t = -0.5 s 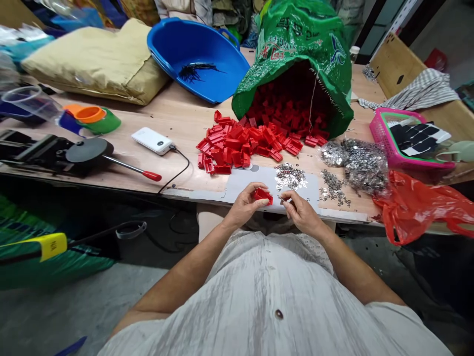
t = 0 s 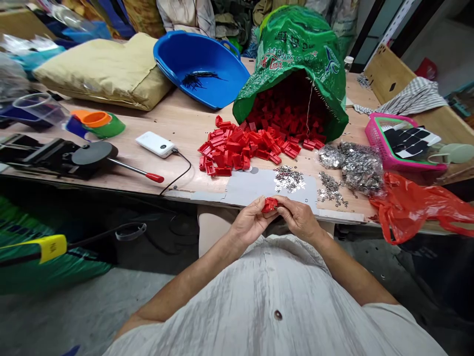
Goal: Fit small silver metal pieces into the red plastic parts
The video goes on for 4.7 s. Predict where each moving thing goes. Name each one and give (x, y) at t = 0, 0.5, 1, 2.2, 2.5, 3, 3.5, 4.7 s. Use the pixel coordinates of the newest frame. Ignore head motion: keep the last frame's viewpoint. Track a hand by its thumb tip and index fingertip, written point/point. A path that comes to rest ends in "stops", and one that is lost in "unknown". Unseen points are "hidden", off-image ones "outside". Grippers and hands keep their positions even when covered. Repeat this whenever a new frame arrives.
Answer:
red plastic part: (270, 205) (270, 224) hidden hidden hidden hidden hidden hidden
red plastic part: (275, 158) (275, 158) (276, 157) (258, 203) (265, 202) (270, 206) (273, 207) (276, 211)
small silver metal spring contact: hidden hidden hidden hidden hidden (321, 190) (287, 201) (282, 206)
left hand: (267, 197)/(268, 202) (270, 216)/(265, 221) (267, 222)/(265, 219) (256, 201)/(258, 193) (267, 211)/(266, 194) (263, 206)/(272, 199) (270, 209)/(274, 199) (275, 215)/(278, 203)
right hand: (278, 209)/(269, 199) (281, 186)/(277, 181) (275, 161)/(275, 162) (295, 186)/(292, 185) (332, 188)/(328, 187) (326, 188)/(326, 190) (292, 201)/(290, 202) (283, 206)/(284, 206)

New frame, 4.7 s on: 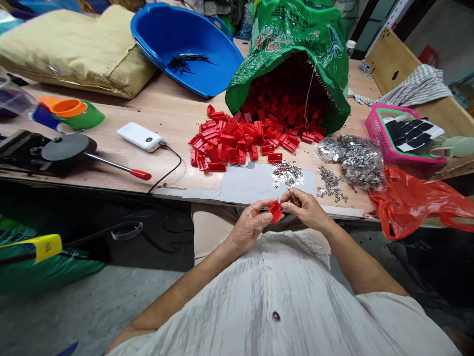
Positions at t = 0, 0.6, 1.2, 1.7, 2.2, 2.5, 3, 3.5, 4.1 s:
red plastic part: (275, 211) (275, 213) (272, 219) (260, 209) (255, 202) (258, 203) (260, 199) (262, 202) (259, 198)
small yellow-handled screwdriver: (294, 199) (293, 200) (289, 210) (287, 196) hidden hidden hidden hidden (278, 202)
left hand: (273, 215)/(277, 202) (279, 223)/(281, 205) (276, 226)/(280, 213) (258, 211)/(262, 200) (247, 197)/(254, 197) (255, 199)/(255, 192) (258, 198)/(260, 186) (264, 205)/(265, 188) (264, 206)/(268, 194)
right hand: (282, 204)/(282, 204) (280, 208)/(287, 207) (280, 216)/(282, 213) (274, 199)/(274, 197) (278, 186)/(276, 187) (275, 188)/(276, 193) (271, 205)/(270, 208) (273, 212)/(269, 209) (275, 203)/(270, 203)

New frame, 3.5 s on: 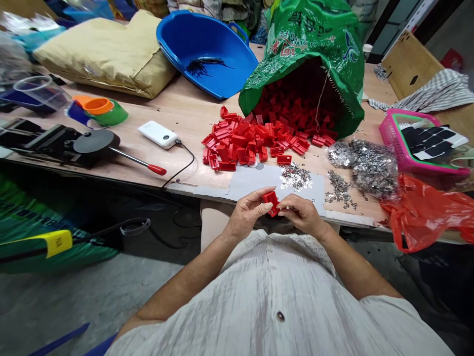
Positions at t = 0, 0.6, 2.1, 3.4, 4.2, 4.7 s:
red plastic part: (284, 160) (284, 160) (284, 160) (284, 156) (267, 207) (271, 204)
left hand: (273, 205)/(274, 189) (272, 206)/(276, 196) (270, 197)/(270, 203) (278, 227)/(280, 224) (268, 211)/(265, 198) (269, 209)/(270, 192)
right hand: (281, 214)/(277, 210) (283, 205)/(278, 204) (282, 210)/(273, 199) (290, 157)/(287, 155) (319, 193)/(315, 193) (334, 193)/(333, 195)

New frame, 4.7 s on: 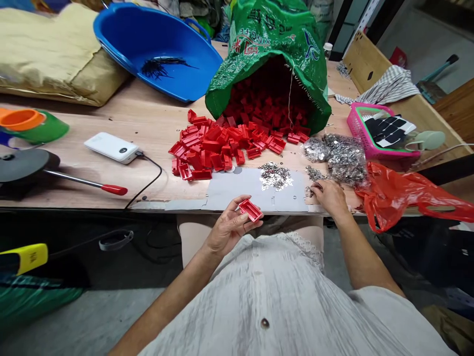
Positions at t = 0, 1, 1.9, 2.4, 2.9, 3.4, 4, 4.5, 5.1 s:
red plastic part: (250, 210) (232, 220) (233, 219) (248, 209) (256, 213) (257, 215) (264, 222) (264, 212) (268, 221)
small yellow-handled screwdriver: hidden hidden hidden (283, 198) hidden hidden (281, 206) (282, 206) (283, 212)
left hand: (249, 215)/(249, 197) (240, 219)/(246, 196) (240, 219)/(247, 197) (251, 215)/(253, 195) (259, 218)/(260, 200) (259, 220)/(262, 203) (266, 229)/(269, 210) (266, 221)/(269, 208) (267, 228)/(271, 216)

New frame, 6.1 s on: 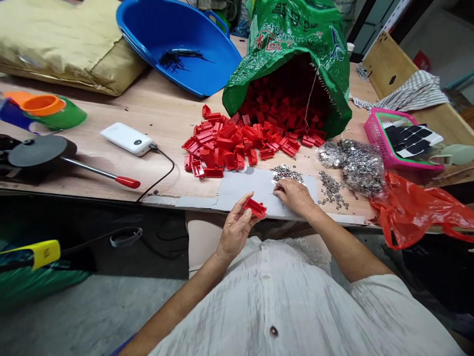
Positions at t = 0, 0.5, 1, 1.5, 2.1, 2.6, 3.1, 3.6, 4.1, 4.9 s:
red plastic part: (255, 209) (261, 205) (267, 208) (268, 211) (265, 205) (264, 207) (261, 207) (269, 216) (268, 229) hidden
small yellow-handled screwdriver: (292, 210) (287, 209) (290, 210) (292, 211) (283, 211) (279, 213) (288, 211) hidden hidden hidden
left hand: (251, 209)/(252, 194) (263, 208)/(260, 190) (269, 212)/(268, 193) (271, 215)/(270, 198) (271, 214)/(275, 200) (272, 214)/(274, 204) (270, 209)/(266, 203) (265, 205)/(268, 212) (269, 221)/(264, 225) (269, 204)/(272, 196)
right hand: (276, 192)/(277, 193) (278, 210)/(273, 213) (282, 215)/(274, 219) (282, 218)/(276, 206) (281, 213)/(275, 211) (279, 214)/(273, 214) (284, 215)/(277, 205) (278, 219)/(267, 210) (298, 211)/(293, 203) (324, 200)/(323, 200)

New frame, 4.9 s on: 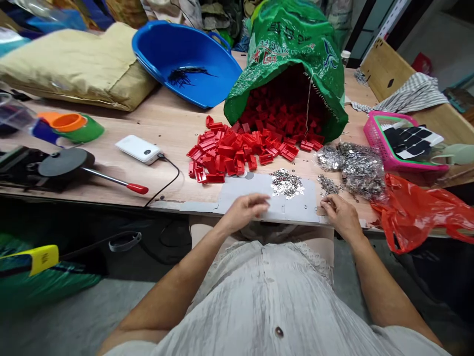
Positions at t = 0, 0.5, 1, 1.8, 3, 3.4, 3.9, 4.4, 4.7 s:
red plastic part: (252, 163) (254, 160) (266, 175) (281, 212) (277, 223) (277, 222) (278, 226) (278, 228) (276, 233)
small yellow-handled screwdriver: hidden (326, 203) (323, 204) (313, 212) hidden (301, 211) (296, 214) (299, 220) (295, 221)
small silver metal spring contact: hidden (309, 204) (305, 204) (291, 209) (283, 214) hidden hidden hidden hidden
left hand: (267, 207)/(270, 200) (259, 171)/(257, 166) (269, 181)/(270, 170) (280, 217)/(285, 217) (277, 216)/(285, 212) (275, 215)/(283, 208) (277, 215)/(284, 211) (283, 236)/(285, 222) (274, 239)/(277, 228)
right hand: (322, 203)/(323, 203) (312, 203)/(310, 200) (309, 206)/(305, 202) (296, 211)/(297, 211) (289, 219)/(280, 219) (286, 214)/(288, 215) (283, 218)/(292, 217) (285, 224)/(288, 219) (282, 232)/(282, 220)

